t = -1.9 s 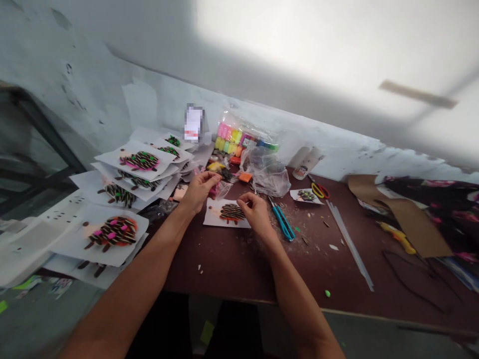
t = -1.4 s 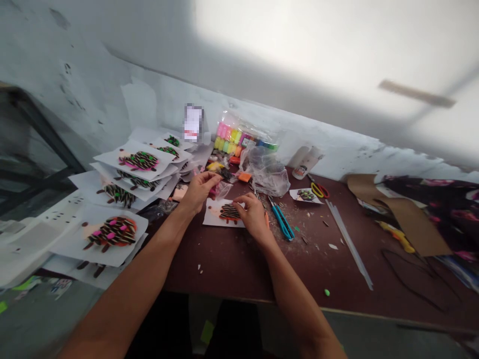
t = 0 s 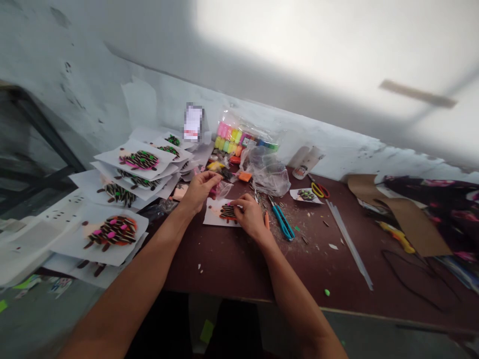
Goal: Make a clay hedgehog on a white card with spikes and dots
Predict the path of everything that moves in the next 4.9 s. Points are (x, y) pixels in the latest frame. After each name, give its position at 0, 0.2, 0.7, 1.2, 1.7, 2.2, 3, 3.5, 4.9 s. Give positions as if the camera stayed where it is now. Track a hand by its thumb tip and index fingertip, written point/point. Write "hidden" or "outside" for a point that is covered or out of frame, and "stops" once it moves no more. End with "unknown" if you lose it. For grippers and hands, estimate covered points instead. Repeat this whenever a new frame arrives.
small clear plastic bag of pink clay: (219, 188) (219, 189) (219, 188) (219, 190) (220, 190) (219, 195) (217, 198) (218, 198) (224, 201)
left hand: (225, 175)/(220, 179) (225, 175)/(220, 180) (226, 175)/(220, 180) (226, 175)/(220, 182) (225, 176)/(221, 181) (224, 182)/(220, 185) (219, 187)/(219, 189) (223, 185)/(220, 188) (230, 189)/(225, 192)

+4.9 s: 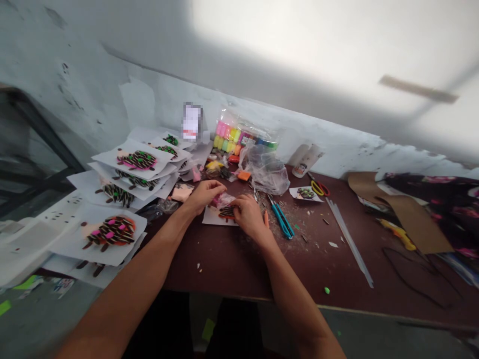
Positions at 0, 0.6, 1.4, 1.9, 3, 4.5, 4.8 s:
right hand: (236, 207)/(227, 207) (238, 206)/(229, 206) (231, 201)/(229, 202) (233, 203)/(230, 205) (238, 207)/(232, 209) (241, 204)/(232, 203) (237, 194)/(233, 203)

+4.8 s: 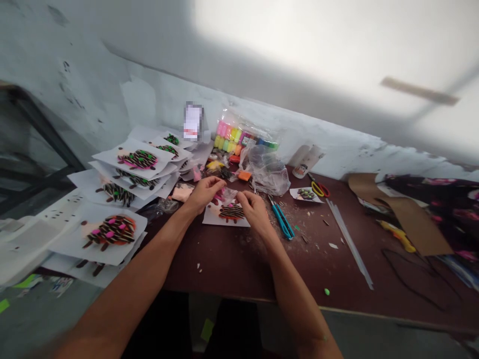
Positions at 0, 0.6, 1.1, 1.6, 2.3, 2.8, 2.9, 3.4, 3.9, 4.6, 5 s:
left hand: (230, 182)/(225, 186) (234, 185)/(228, 186) (236, 193)/(234, 189) (233, 198)/(232, 189) (231, 198)/(229, 191) (232, 201)/(230, 192) (233, 200)/(229, 192) (233, 198)/(229, 192) (234, 200)/(228, 194) (238, 200)/(230, 195) (239, 197)/(229, 197)
right hand: (237, 194)/(234, 203) (239, 200)/(235, 201) (242, 196)/(242, 196) (240, 196)/(236, 194) (234, 201)/(235, 202) (236, 200)/(235, 199) (235, 201)/(235, 200) (242, 198)/(238, 199) (236, 200)/(235, 199) stops

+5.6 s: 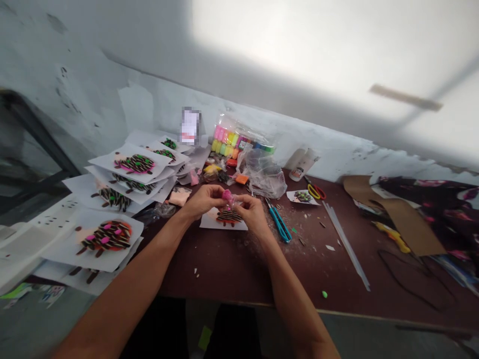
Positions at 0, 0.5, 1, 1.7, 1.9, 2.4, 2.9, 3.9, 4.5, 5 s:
small clear plastic bag of pink clay: (228, 196) (228, 195) (229, 196) (227, 194) (228, 195) (227, 198) (227, 194) (219, 204) stops
right hand: (230, 203)/(229, 201) (231, 201)/(232, 204) (230, 201)/(231, 204) (234, 201)/(232, 201) (232, 202)/(231, 201) (227, 204)/(229, 205) (234, 197)/(239, 203) (230, 200)/(233, 201) (233, 199)/(228, 199) (232, 200)/(229, 202)

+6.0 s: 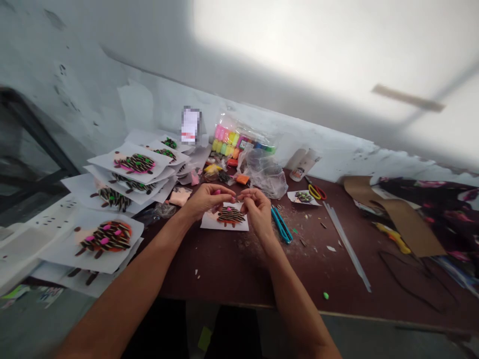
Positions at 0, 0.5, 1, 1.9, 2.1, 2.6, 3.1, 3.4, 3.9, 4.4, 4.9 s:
tiny pink clay dot: (242, 196) (240, 197) (243, 196) (245, 202) (245, 201) (243, 202) (242, 204) (240, 209) (236, 211) stops
left hand: (234, 197)/(235, 195) (234, 195)/(234, 192) (233, 191)/(225, 195) (231, 195)/(226, 193) (230, 187)/(221, 194) (230, 193)/(229, 190) (230, 190)/(226, 192) stops
right hand: (244, 197)/(242, 196) (239, 197)/(237, 196) (242, 195)/(243, 201) (245, 202)/(243, 202) (245, 200)/(246, 208) (243, 202)/(239, 204) (242, 205)/(238, 205) (241, 209)/(237, 207) (237, 209)/(236, 212) stops

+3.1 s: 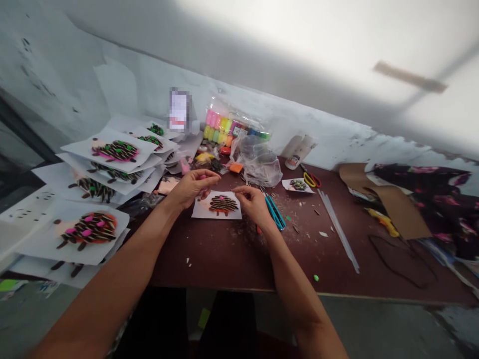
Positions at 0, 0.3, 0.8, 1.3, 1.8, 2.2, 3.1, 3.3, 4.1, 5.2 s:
tiny pink clay dot: (235, 192) (234, 198) (230, 199) (230, 200) (230, 200) (232, 202) hidden hidden hidden hidden
left hand: (221, 178)/(217, 180) (221, 182)/(219, 179) (221, 179)/(218, 181) (221, 180)/(219, 181) (221, 181)/(219, 182) (222, 181)/(219, 182) (223, 187)/(219, 184) (226, 192)/(222, 187) (220, 182)/(219, 180) (221, 184)/(219, 182)
right hand: (235, 193)/(231, 193) (234, 197)/(230, 196) (231, 198)/(229, 201) (232, 199)/(229, 200) (232, 199)/(228, 200) (237, 200)/(227, 197) (235, 196)/(228, 193) (226, 193)/(225, 192) (227, 197)/(226, 199) (222, 204)/(218, 202)

